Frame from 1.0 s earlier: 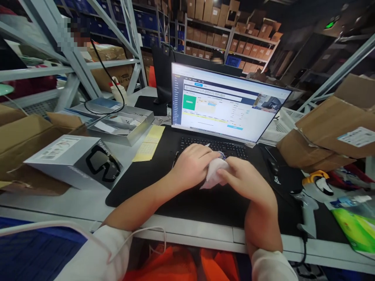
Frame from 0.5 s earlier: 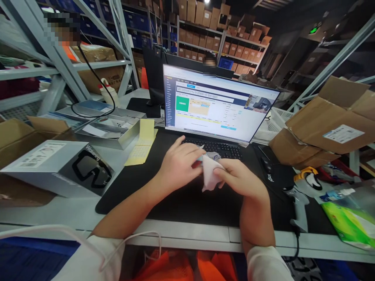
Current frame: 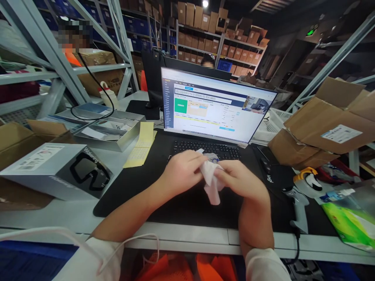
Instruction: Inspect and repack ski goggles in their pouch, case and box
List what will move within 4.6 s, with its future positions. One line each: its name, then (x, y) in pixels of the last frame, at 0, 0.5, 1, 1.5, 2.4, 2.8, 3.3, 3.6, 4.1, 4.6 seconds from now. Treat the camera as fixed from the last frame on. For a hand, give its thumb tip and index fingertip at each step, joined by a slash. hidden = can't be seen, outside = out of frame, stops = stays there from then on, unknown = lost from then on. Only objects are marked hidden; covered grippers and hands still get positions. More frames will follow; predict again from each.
mirrored goggles with clear arms: hidden hidden hidden (202, 157) (207, 152) (211, 152) (213, 150) (216, 155) (209, 156) (206, 156)
white cleaning cloth: (212, 180) (209, 186) (209, 184) (219, 156) (196, 166) (202, 166) (216, 163) (212, 168) (220, 159) (218, 161)
left hand: (202, 163)/(209, 162) (202, 163)/(210, 162) (203, 163)/(209, 162) (187, 152)/(193, 145) (195, 150)/(198, 146) (200, 153)/(201, 147) (201, 153)/(204, 152) (204, 156)/(204, 150) (203, 158)/(205, 151) (200, 158)/(205, 152)
right hand: (208, 168)/(217, 180) (206, 167)/(217, 180) (205, 165)/(217, 177) (222, 150)/(219, 159) (202, 152)/(192, 146) (209, 152)/(195, 143) (227, 146)/(214, 143) (213, 155)/(205, 144) (219, 151)/(213, 146) (223, 150)/(215, 144)

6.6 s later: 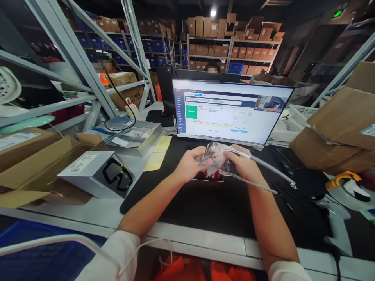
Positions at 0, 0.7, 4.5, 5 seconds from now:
mirrored goggles with clear arms: (214, 161) (208, 164) (202, 160) (203, 161)
white cleaning cloth: (220, 157) (216, 161) (218, 164) (221, 158)
left hand: (216, 160)/(216, 156) (210, 159)/(210, 154) (205, 163)/(198, 152) (210, 168)/(201, 158)
right hand: (221, 151)/(222, 155) (219, 162)/(221, 166) (207, 156)/(195, 153) (208, 154)/(203, 158)

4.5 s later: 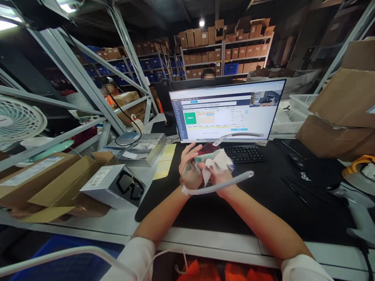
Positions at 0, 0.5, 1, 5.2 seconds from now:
mirrored goggles with clear arms: (202, 162) (203, 163) (202, 166) (212, 173)
left hand: (204, 164)/(198, 155) (209, 169)/(201, 160) (209, 173)/(202, 163) (217, 184)/(216, 164)
right hand: (205, 157)/(195, 157) (206, 156)/(203, 160) (204, 160)/(203, 161) unknown

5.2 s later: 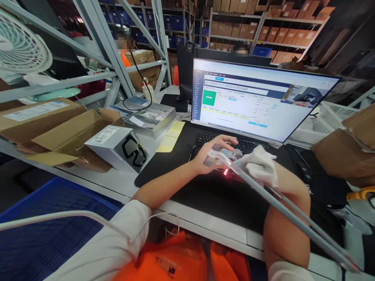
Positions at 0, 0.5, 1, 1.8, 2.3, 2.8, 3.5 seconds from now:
mirrored goggles with clear arms: (226, 162) (229, 162) (231, 163) (236, 170) (219, 150) (216, 151) (222, 154)
white cleaning cloth: hidden (252, 163) (251, 162) (250, 160) (244, 154) (238, 149) hidden
left hand: (230, 175)/(232, 154) (231, 172)/(234, 153) (236, 173)/(234, 156) (241, 179)/(241, 162) (221, 150)/(221, 135) (225, 154)/(216, 138) (234, 170)/(221, 150)

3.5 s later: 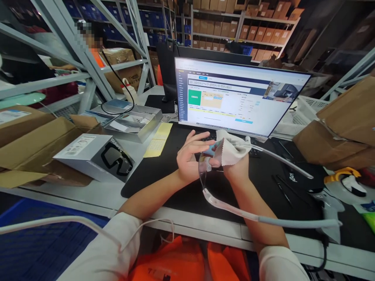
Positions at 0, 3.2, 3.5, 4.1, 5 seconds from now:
mirrored goggles with clear arms: (210, 155) (207, 152) (209, 150) (159, 123) (212, 146)
white cleaning cloth: hidden (228, 158) (244, 154) (269, 149) (247, 162)
left hand: (223, 170)/(209, 151) (214, 157)/(203, 143) (219, 162)/(206, 145) (165, 121)/(163, 114) (212, 144)/(201, 137)

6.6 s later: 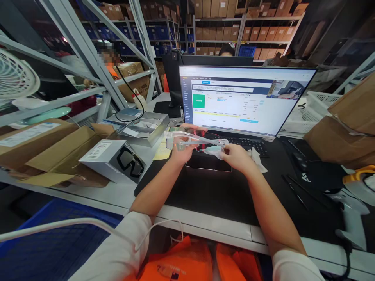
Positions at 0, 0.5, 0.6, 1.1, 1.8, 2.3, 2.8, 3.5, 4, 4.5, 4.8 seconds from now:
mirrored goggles with clear arms: (193, 141) (181, 137) (178, 136) (203, 144) (210, 132) (214, 138) (211, 150) (234, 184) (237, 149) (227, 152) (222, 153)
translucent white wrapping sheet: (214, 151) (234, 134) (258, 127) (265, 172) (222, 151) (220, 145) (220, 140) (233, 153) (235, 159) (224, 174) (218, 168)
left hand: (200, 143)/(195, 130) (189, 136)/(186, 125) (186, 135)/(184, 123) (206, 146)/(202, 132) (213, 138)/(203, 139) (216, 140)/(207, 137) (216, 148)/(207, 144) (233, 175)/(231, 166) (222, 160)/(225, 159) (213, 170)/(215, 175) (209, 160)/(209, 166)
right hand: (221, 154)/(224, 158) (247, 129)/(245, 136) (282, 116)/(275, 125) (266, 164)/(271, 173) (227, 143)/(226, 154) (228, 143)/(218, 142) (224, 146)/(225, 140) (227, 169)/(237, 175) (240, 142)/(243, 152) unknown

